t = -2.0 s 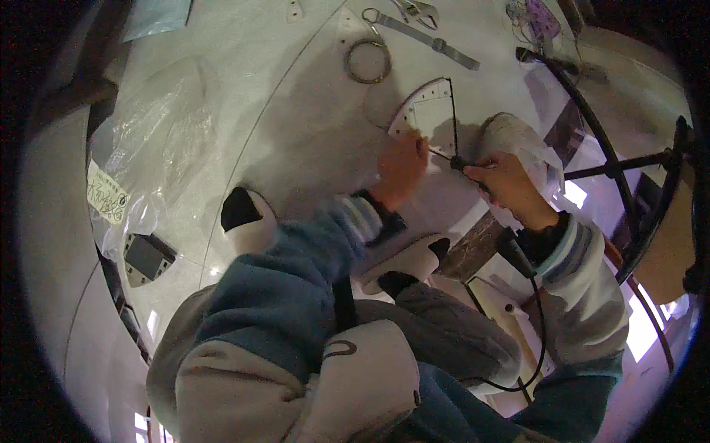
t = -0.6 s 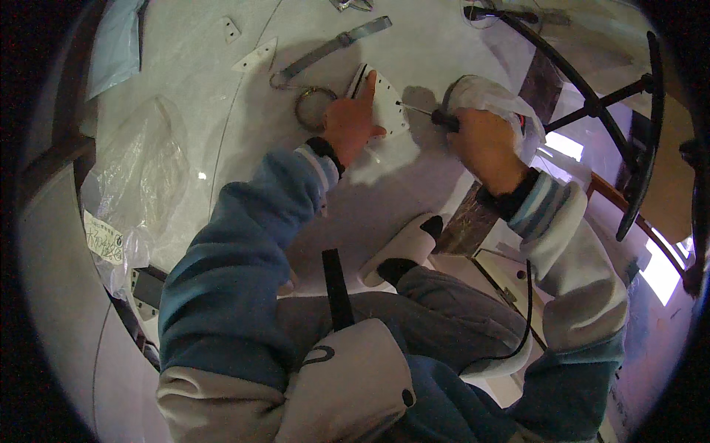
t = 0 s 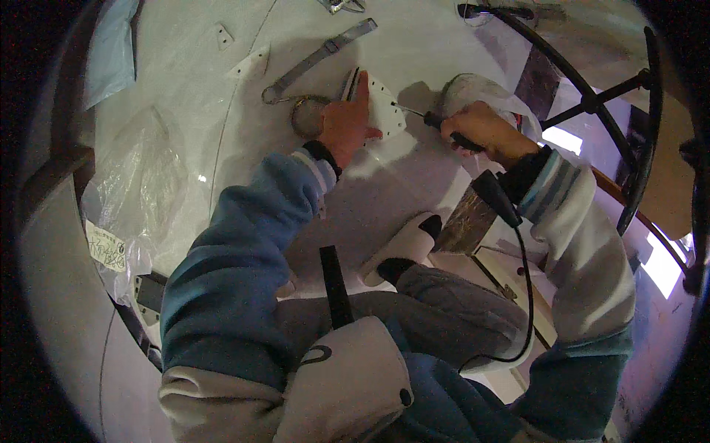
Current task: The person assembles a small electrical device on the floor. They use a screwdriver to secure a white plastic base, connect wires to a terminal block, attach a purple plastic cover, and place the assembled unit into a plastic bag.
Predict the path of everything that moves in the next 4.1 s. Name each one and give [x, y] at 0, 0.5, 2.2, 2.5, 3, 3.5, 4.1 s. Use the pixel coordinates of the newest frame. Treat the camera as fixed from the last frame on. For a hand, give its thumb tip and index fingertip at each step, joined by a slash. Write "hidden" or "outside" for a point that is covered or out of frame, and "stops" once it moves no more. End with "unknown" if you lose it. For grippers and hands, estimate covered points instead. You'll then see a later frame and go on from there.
right hand: [440, 125]/[447, 128] [432, 135]/[438, 146] [442, 127]/[450, 123] [435, 129]/[447, 118] [443, 132]/[450, 114] [433, 124]/[445, 130] [443, 139]/[445, 122]

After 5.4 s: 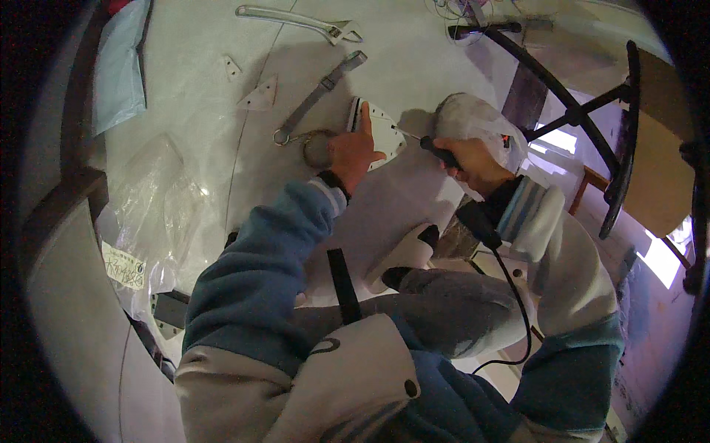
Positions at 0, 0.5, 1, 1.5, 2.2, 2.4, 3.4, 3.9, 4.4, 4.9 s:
black-handled screwdriver: [428, 143] [424, 142] [421, 149] [425, 143] [423, 145] [428, 145] [438, 190] [420, 171] hidden hidden
left hand: [382, 157]/[361, 104] [382, 159]/[360, 107] [382, 159]/[359, 107] [384, 160]/[360, 109] [382, 158]/[360, 109] [387, 155]/[363, 105] [371, 152]/[348, 102] [309, 171]/[312, 142] [331, 154]/[333, 135] [356, 133]/[349, 123]
right hand: [433, 144]/[439, 152] [438, 152]/[441, 138] [435, 164]/[437, 148] [435, 155]/[443, 143] [440, 162]/[434, 146] [437, 156]/[444, 141] [455, 216]/[459, 198] [429, 197]/[435, 176] [403, 152]/[407, 140] [387, 139]/[379, 138]

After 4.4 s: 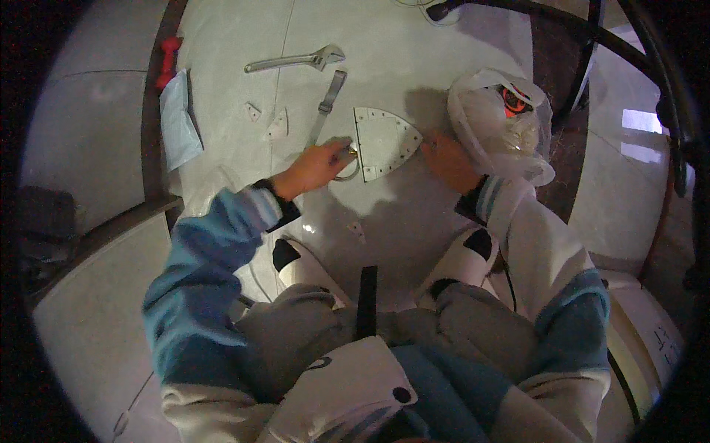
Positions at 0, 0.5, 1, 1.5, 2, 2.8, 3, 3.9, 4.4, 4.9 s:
white triangular plastic base with purple back: [384, 143] [377, 143] [344, 122] [340, 126] [336, 126] [333, 120] [321, 114] [319, 140] [343, 192] [310, 135]
left hand: [343, 165]/[345, 148] [359, 141]/[359, 135] [311, 177]/[313, 109] [289, 176]/[313, 115] [286, 177]/[312, 116] [312, 155]/[312, 108] [321, 148]/[314, 122] [308, 151]/[312, 150] [330, 196]/[339, 196] [314, 159]/[300, 137]
right hand: [424, 152]/[430, 140] [384, 139]/[389, 142] [371, 120]/[365, 111] [367, 124]/[371, 119] [383, 108]/[377, 148] [367, 141]/[362, 164] [365, 140]/[377, 141] [366, 173]/[374, 163] [390, 99]/[389, 89] [367, 123]/[373, 119]

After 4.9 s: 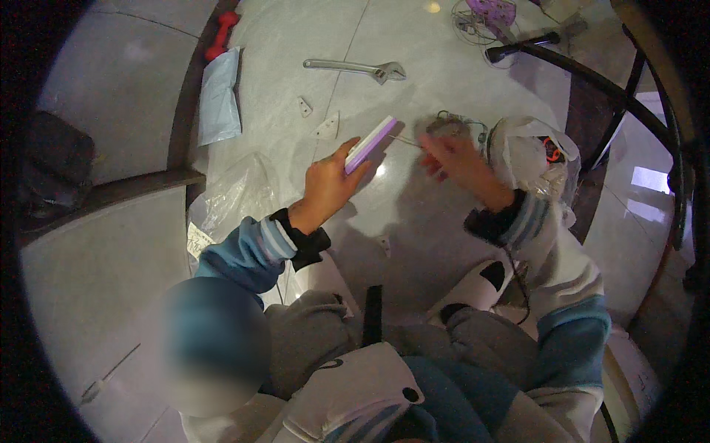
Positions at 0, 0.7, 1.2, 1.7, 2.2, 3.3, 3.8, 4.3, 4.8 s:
white triangular plastic base with purple back: [369, 145] [398, 179] [399, 167] stops
small white triangular cover: [328, 127] [328, 127] [328, 127] [328, 127] [387, 134] [407, 142] stops
left hand: [369, 168]/[358, 144] [341, 168]/[337, 158] [311, 143]/[307, 133] [322, 140]/[311, 133] [379, 155]/[378, 157] [394, 152]/[393, 156] [394, 147]/[391, 152] [393, 143]/[388, 144] [393, 143]/[389, 144]
right hand: [426, 146]/[429, 143] [414, 173]/[408, 163] [418, 150]/[417, 139] [428, 167]/[427, 160] [400, 160]/[396, 140] [417, 153]/[427, 149] [414, 155]/[420, 150] stops

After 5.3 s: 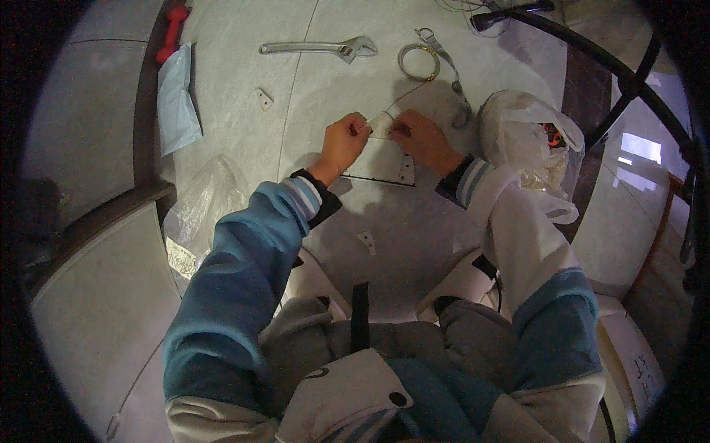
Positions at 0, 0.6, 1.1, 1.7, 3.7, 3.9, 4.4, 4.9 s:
right hand: [393, 135]/[397, 131] [394, 132]/[397, 129] [393, 130]/[399, 129] [398, 136]/[398, 133] [377, 132]/[382, 128] [377, 133]/[379, 130] stops

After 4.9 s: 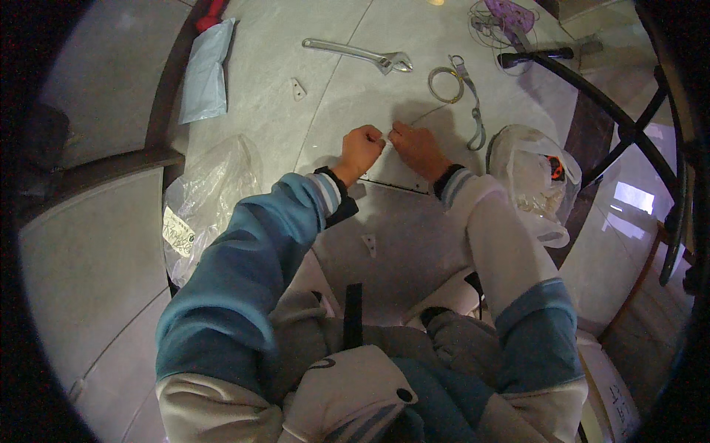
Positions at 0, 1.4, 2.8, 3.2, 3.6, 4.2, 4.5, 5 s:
left hand: [382, 141]/[378, 139] [382, 131]/[378, 136] [379, 137]/[380, 140] [381, 137]/[379, 141] [383, 138]/[379, 142] [380, 139]/[378, 140] [367, 131]/[367, 132] [295, 103]/[294, 88]
right hand: [398, 140]/[397, 139] [398, 140]/[398, 138] [388, 136]/[392, 135] [397, 142]/[405, 135] [384, 138]/[391, 133] [380, 132]/[388, 133] [392, 131]/[396, 128] [444, 201]/[450, 204]

